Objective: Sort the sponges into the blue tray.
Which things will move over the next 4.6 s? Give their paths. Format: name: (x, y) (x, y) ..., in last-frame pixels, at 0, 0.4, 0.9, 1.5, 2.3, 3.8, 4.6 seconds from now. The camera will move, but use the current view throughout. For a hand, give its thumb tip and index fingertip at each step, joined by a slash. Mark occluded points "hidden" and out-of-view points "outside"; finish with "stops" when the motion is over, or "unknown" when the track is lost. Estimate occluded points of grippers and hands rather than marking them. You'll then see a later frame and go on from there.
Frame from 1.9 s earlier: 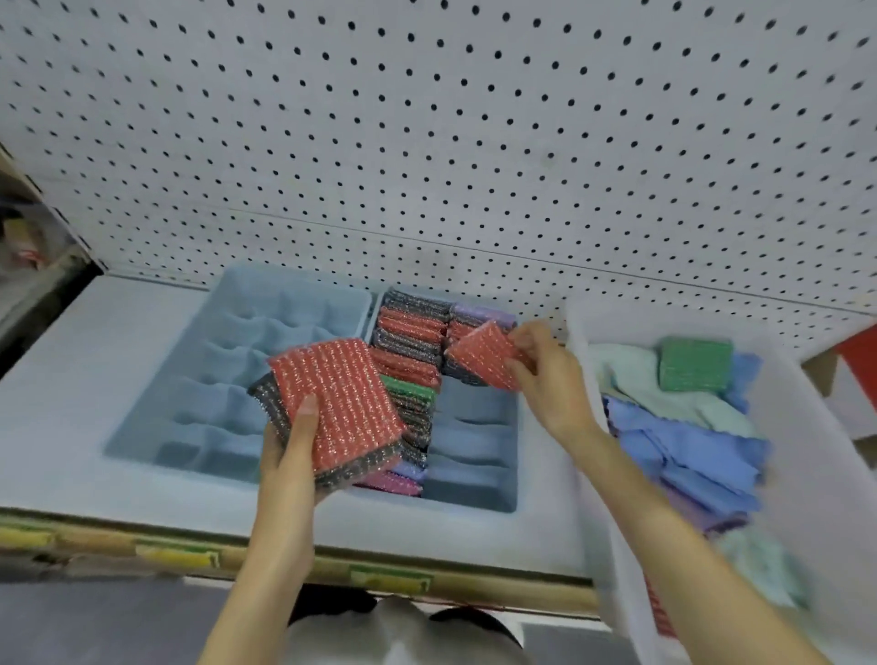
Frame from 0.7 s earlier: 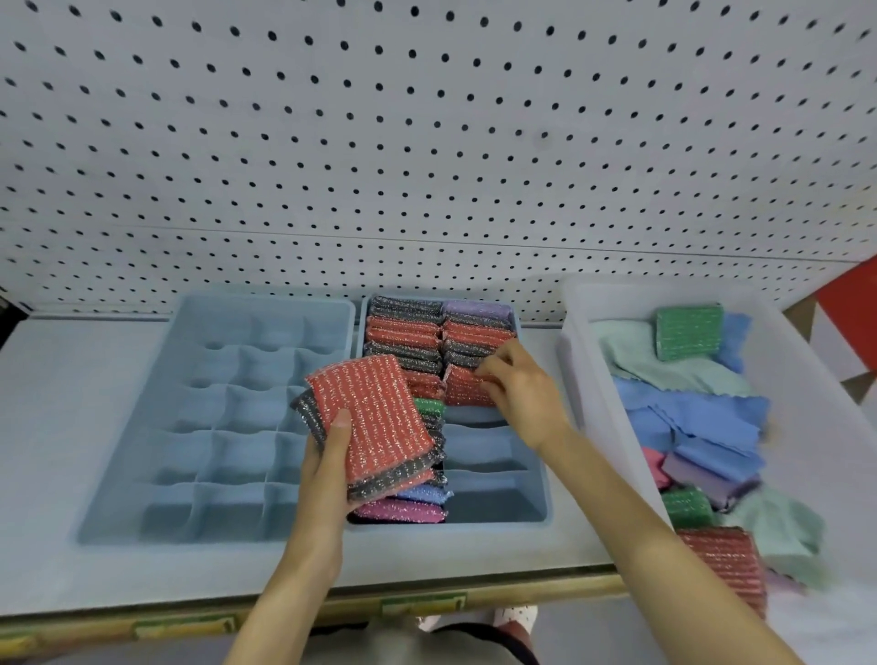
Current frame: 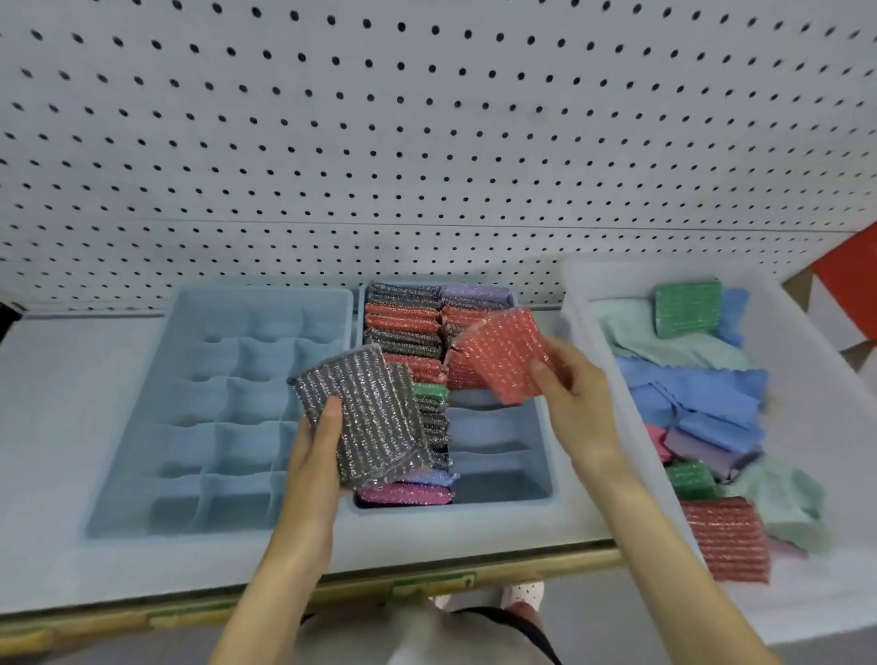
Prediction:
red sponge: (503, 354) (478, 369) (470, 378) (494, 374) stops
pair of gray sponges: (364, 414) (363, 420) (379, 426) (400, 418) (417, 401) (491, 394) (490, 406)
red sponge: hidden hidden hidden hidden (410, 470) (434, 431) (430, 441)
left hand: (335, 398)/(342, 383) (333, 402)/(339, 388) (351, 404)/(357, 393) (372, 393)/(389, 382) (362, 386)/(372, 363) (407, 424)/(411, 405) (399, 440)/(400, 432)
right hand: (533, 363)/(523, 342) (526, 380)/(500, 357) (533, 402)/(488, 346) (442, 413)/(443, 390) (480, 379)/(470, 387) (510, 406)/(508, 401) (502, 416)/(500, 401)

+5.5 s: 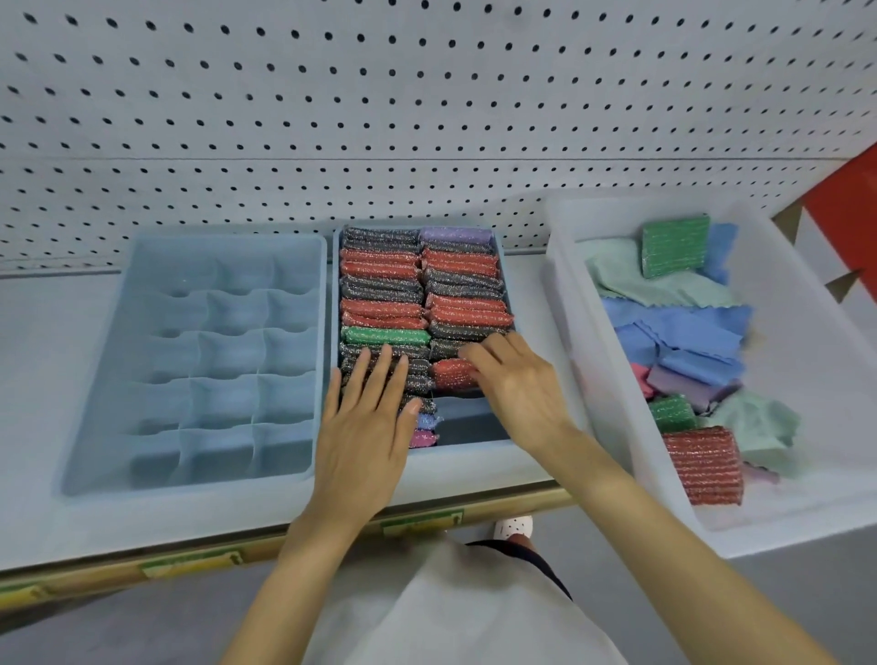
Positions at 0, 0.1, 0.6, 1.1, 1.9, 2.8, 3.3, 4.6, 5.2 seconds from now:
red sponge: (703, 465) (703, 465) (703, 465) (704, 481) (798, 356) (751, 396) (417, 450) (406, 421) (465, 417)
red sponge: hidden hidden hidden hidden (699, 352) (636, 394) (409, 511) (349, 390) (329, 433)
green sponge: (674, 245) (674, 245) (674, 245) (674, 245) (674, 245) (713, 242) (566, 334) hidden (462, 382)
green sponge: (671, 414) (671, 414) (671, 414) (658, 451) hidden (719, 400) (428, 424) hidden (375, 402)
left hand: (411, 394)/(401, 358) (410, 391)/(401, 355) (611, 351)/(598, 320) (674, 377)/(678, 352) (712, 339)/(711, 330) (647, 380)/(641, 372) (328, 437)/(348, 422) (377, 368)/(367, 352) (297, 395)/(291, 379)
right hand: (494, 391)/(466, 358) (491, 392)/(466, 369) (674, 412)/(668, 365) (682, 492)/(672, 442) (763, 272)/(740, 268) (726, 244)/(730, 221) (574, 334)/(597, 299) (418, 405)/(445, 358) (495, 411)/(490, 401)

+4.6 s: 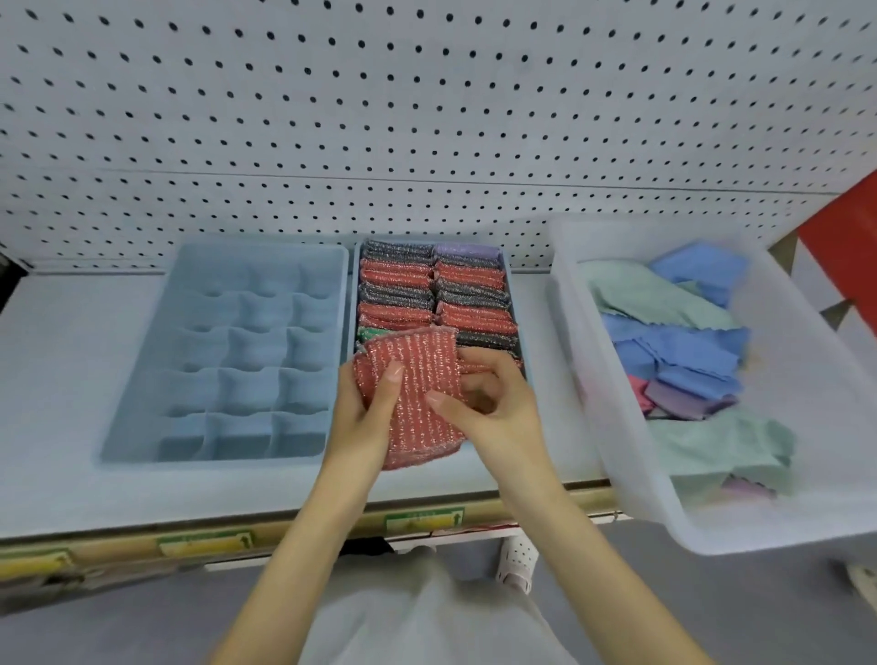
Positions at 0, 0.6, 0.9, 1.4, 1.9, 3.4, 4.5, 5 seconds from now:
red sponge: (415, 392) (468, 405) stops
red sponge: (364, 377) (343, 418) (357, 427) (435, 430) (353, 402) (519, 386) (465, 430) (492, 427)
green sponge: hidden (385, 395) (402, 407) (485, 422) (495, 397) (480, 418) stops
left hand: (391, 356)/(382, 346) (317, 380)/(313, 367) (332, 385)/(324, 371) (419, 388)/(424, 375) (318, 382)/(307, 385) (395, 378)/(398, 366) (427, 428)/(423, 382) (201, 370)/(149, 357)
right hand: (426, 391)/(452, 352) (497, 411)/(493, 400) (485, 404)/(482, 394) (478, 405)/(459, 406) (521, 398)/(518, 379) (545, 376)/(544, 348) (483, 432)/(474, 422) (453, 351)/(496, 295)

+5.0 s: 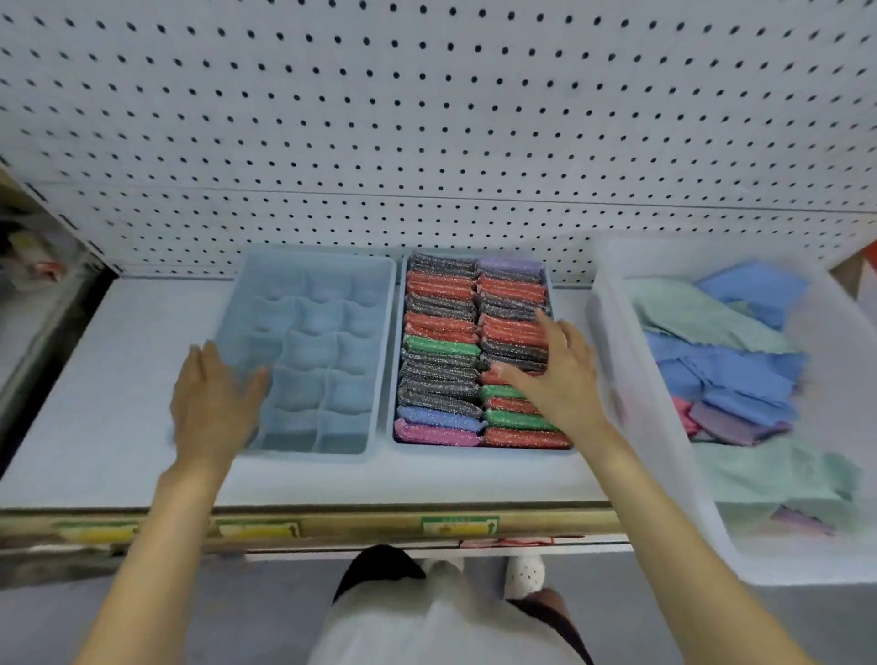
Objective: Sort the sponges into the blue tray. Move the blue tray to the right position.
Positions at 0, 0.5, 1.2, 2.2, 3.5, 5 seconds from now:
blue two-column tray: (478, 352) (482, 356) (368, 361) (304, 355) (286, 346) (312, 348)
blue fifteen-compartment tray: (304, 351) (303, 361) (172, 335) (537, 316) (464, 351) (482, 359)
blue towel: (740, 387) (740, 387) (740, 387) (740, 387) (740, 387) outside
left hand: (262, 368)/(218, 355) (208, 375)/(206, 380) outside (398, 351)/(385, 323) (390, 367)/(375, 329) outside
right hand: (494, 362)/(538, 309) (492, 345)/(534, 296) (413, 305)/(426, 302) (602, 304)/(584, 292) (536, 351)/(527, 341) outside

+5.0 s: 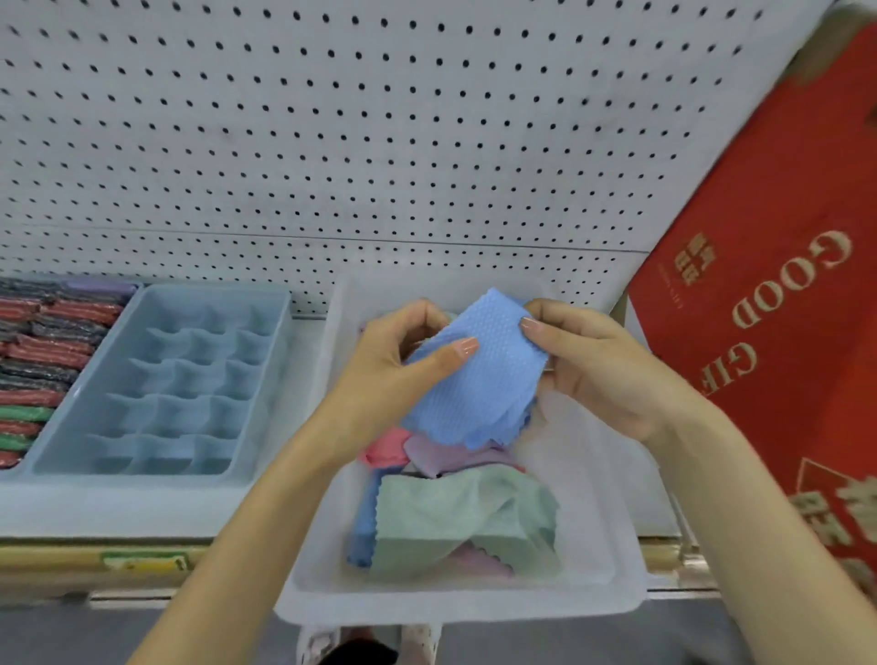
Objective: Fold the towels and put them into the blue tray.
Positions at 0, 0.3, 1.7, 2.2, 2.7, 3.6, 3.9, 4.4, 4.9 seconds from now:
blue towel: (477, 370) (484, 372) (434, 386) (451, 415) (448, 416) (416, 446) (415, 437) (423, 400) (425, 413)
left hand: (470, 347)/(454, 356) (474, 342)/(444, 361) (389, 313)/(443, 328) unknown
right hand: (516, 322)/(511, 342) (518, 316)/(512, 339) (457, 325)/(445, 321) (480, 350)/(451, 355) (473, 384)/(442, 371) (426, 421)/(418, 401) (423, 417)/(436, 400) (435, 404)/(451, 398) (432, 419)/(436, 378)

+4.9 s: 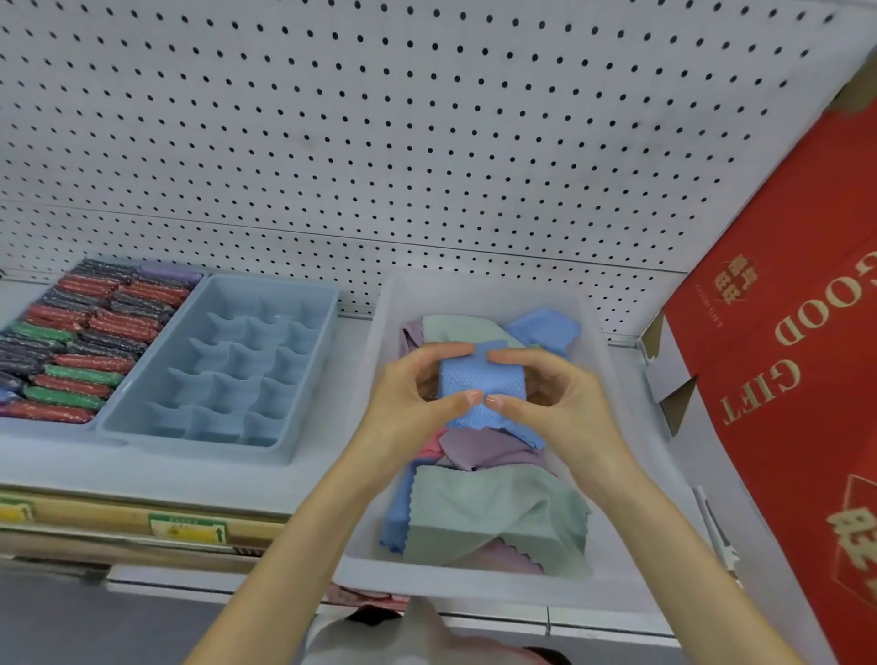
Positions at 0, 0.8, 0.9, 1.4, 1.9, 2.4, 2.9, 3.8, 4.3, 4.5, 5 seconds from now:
blue towel: (482, 387) (496, 392) (498, 393) (464, 393) (350, 378) (229, 363) (155, 379) (136, 366) (126, 363) (138, 375) (221, 289)
left hand: (478, 390)/(474, 348) (485, 396)/(489, 367) (485, 392)/(468, 396) (459, 355)/(450, 374) (349, 367)/(343, 347) (217, 367)/(238, 314) (145, 340)/(171, 321) (114, 335)/(146, 336) (121, 349)/(149, 342) (127, 360)/(138, 342) (111, 321)/(152, 331)
right hand: (483, 400)/(491, 360) (502, 388)/(506, 370) (507, 379)/(512, 377) (476, 392)/(467, 374) (356, 358)/(360, 329) (258, 320)/(248, 332) (181, 352)/(167, 332) (151, 356)/(142, 342) (121, 357)/(122, 350) (131, 384)/(132, 371) (226, 294)/(229, 283)

